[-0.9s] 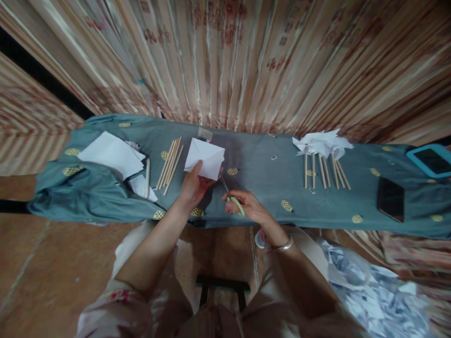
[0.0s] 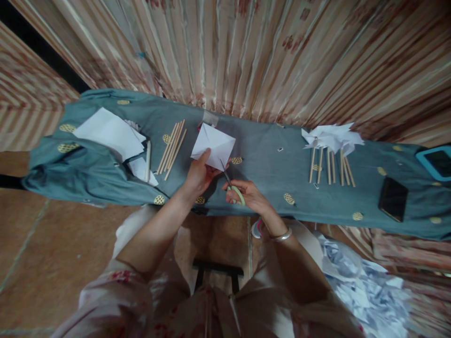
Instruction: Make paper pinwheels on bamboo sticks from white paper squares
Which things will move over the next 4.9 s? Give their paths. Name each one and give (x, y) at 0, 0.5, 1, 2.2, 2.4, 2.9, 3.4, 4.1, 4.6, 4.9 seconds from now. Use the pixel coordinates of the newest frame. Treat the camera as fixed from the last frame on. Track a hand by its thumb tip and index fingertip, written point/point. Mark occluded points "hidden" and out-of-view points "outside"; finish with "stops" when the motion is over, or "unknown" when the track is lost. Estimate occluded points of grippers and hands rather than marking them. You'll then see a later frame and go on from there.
left hand: (212, 147)/(217, 147) (211, 150)/(217, 147) (211, 151)/(217, 147) (213, 154)/(219, 150) (215, 155)/(221, 152) stops

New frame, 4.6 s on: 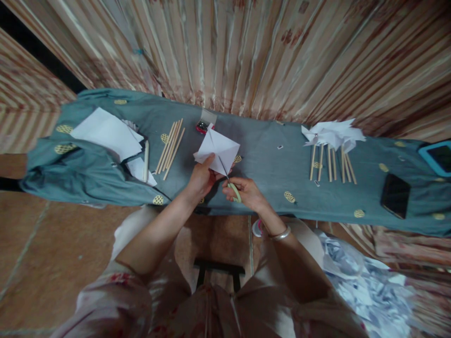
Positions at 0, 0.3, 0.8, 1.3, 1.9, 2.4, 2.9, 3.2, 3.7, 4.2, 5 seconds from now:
white paper square: (217, 151) (217, 151) (217, 152) (214, 147) (212, 149) (230, 168) (233, 175) (236, 167) (232, 164) (217, 148) (222, 151)
green-handled scissors: (229, 181) (229, 180) (229, 181) (229, 181) (254, 174) (265, 167) (262, 170) (264, 168) (257, 169) (248, 179) (241, 186)
left hand: (216, 154)/(221, 151) (216, 155)/(221, 152) (216, 154)/(221, 152) (211, 151)/(217, 149) (211, 152)/(212, 149) (230, 170)/(228, 166) (233, 175)/(231, 174) (226, 158)/(232, 161) (238, 172)/(233, 166) (223, 156)/(218, 149) (227, 160)/(219, 154)
right hand: (221, 193)/(224, 192) (221, 192)/(224, 192) (220, 192)/(225, 192) (221, 194)/(224, 192) (244, 181)/(245, 179) (253, 172)/(253, 168) (248, 179)/(252, 172) (249, 174)/(253, 169) (245, 172)/(248, 167) (242, 183)/(239, 185) (237, 193)/(235, 197)

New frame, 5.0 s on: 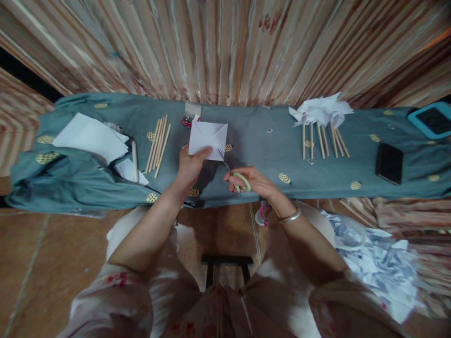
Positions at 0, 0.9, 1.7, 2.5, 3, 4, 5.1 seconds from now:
white paper square: (209, 140) (210, 141) (210, 140) (213, 144) (214, 144) (215, 144) (227, 154)
green-handled scissors: (232, 172) (231, 172) (231, 172) (232, 171) (231, 171) (232, 172) (265, 155)
left hand: (214, 148)/(207, 144) (215, 149)/(208, 145) (214, 149)/(207, 145) (217, 152)/(210, 146) (219, 154)/(212, 147) (218, 153)/(212, 147) (225, 161)/(224, 155)
right hand: (228, 179)/(228, 185) (227, 179)/(228, 184) (225, 181)/(226, 183) (225, 183)/(228, 182) (225, 183)/(228, 182) (224, 185)/(228, 183) (262, 163)/(274, 154)

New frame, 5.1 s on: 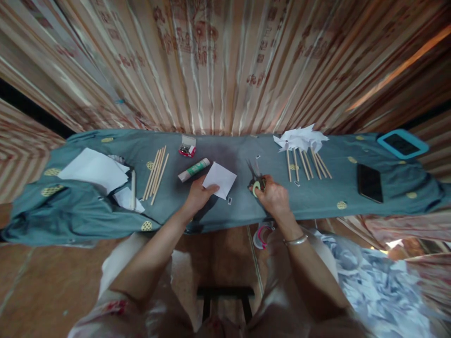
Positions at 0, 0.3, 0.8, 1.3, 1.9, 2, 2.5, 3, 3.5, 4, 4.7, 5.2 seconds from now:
green and white glue stick: (194, 170) (194, 170) (194, 170) (194, 170) (194, 170) (194, 170) (194, 170) (194, 170) (195, 169) (215, 170) (232, 170) (237, 173)
white glue stick cap: (183, 177) (183, 177) (183, 177) (183, 177) (183, 177) (183, 177) (183, 177) (183, 177) (184, 176) (202, 180) (196, 182) (192, 180)
left hand: (218, 187)/(217, 181) (223, 191)/(222, 177) (215, 191)/(220, 181) (219, 197)/(224, 188) (211, 200)/(214, 191) (210, 200)/(213, 191) (207, 201)/(210, 192) (206, 201)/(209, 192) (192, 178)/(189, 167) (210, 175)/(211, 175) (200, 183)/(202, 175) (217, 196)/(221, 186)
right hand: (254, 187)/(263, 178) (259, 183)/(263, 172) (257, 179)/(254, 174) (229, 192)/(221, 184) (241, 187)/(235, 179) (242, 187)/(235, 179) (236, 193)/(226, 184) (239, 198)/(227, 201) (236, 187)/(225, 182) (219, 176)/(217, 174) (234, 161)/(226, 170) (235, 167)/(230, 174)

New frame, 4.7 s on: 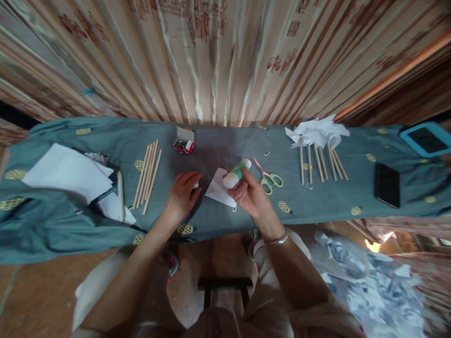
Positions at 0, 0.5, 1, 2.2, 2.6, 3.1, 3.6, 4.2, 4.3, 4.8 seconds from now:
left hand: (199, 186)/(202, 176) (220, 205)/(225, 192) (229, 214)/(231, 196) stops
right hand: (241, 165)/(231, 174) (243, 172)/(236, 179) (231, 182)/(235, 179) (224, 183)/(231, 178) (222, 186)/(229, 181) (225, 188)/(232, 184) (227, 185)/(234, 180) (223, 183)/(231, 178) (223, 183)/(230, 179) (224, 187)/(231, 182)

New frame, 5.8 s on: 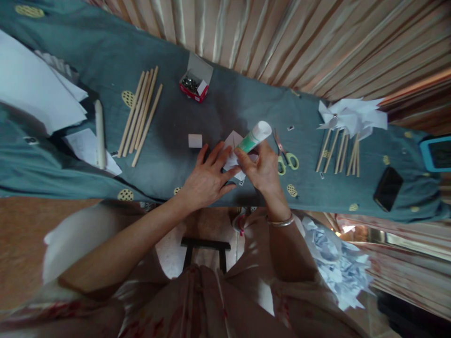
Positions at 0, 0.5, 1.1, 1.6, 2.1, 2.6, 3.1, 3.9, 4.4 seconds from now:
white paper square: (235, 154) (240, 156) (254, 160) (254, 160) (254, 160) (254, 160) (254, 160) (256, 158) (260, 162)
green and white glue stick: (254, 138) (278, 143) (279, 143) (255, 144) (242, 145) (235, 148) (205, 138) (188, 136) (188, 136)
white glue stick cap: (195, 141) (195, 141) (197, 147) (212, 153) (212, 153) (211, 155) (183, 147) (168, 143) (168, 143)
left hand: (234, 186)/(240, 169) (234, 186)/(240, 169) (201, 151)/(204, 137) (217, 161)/(215, 147) (217, 161)/(215, 148) (217, 161)/(214, 149) (199, 149)/(196, 137) (231, 175)/(234, 171) (233, 178)/(234, 175)
right hand: (236, 149)/(243, 145) (262, 146)/(264, 149) (271, 141)/(264, 141) (253, 145)/(247, 144) (244, 146)/(240, 147) (231, 149)/(229, 150) (247, 149)/(243, 147) (253, 172)/(241, 162) (246, 180)/(242, 171)

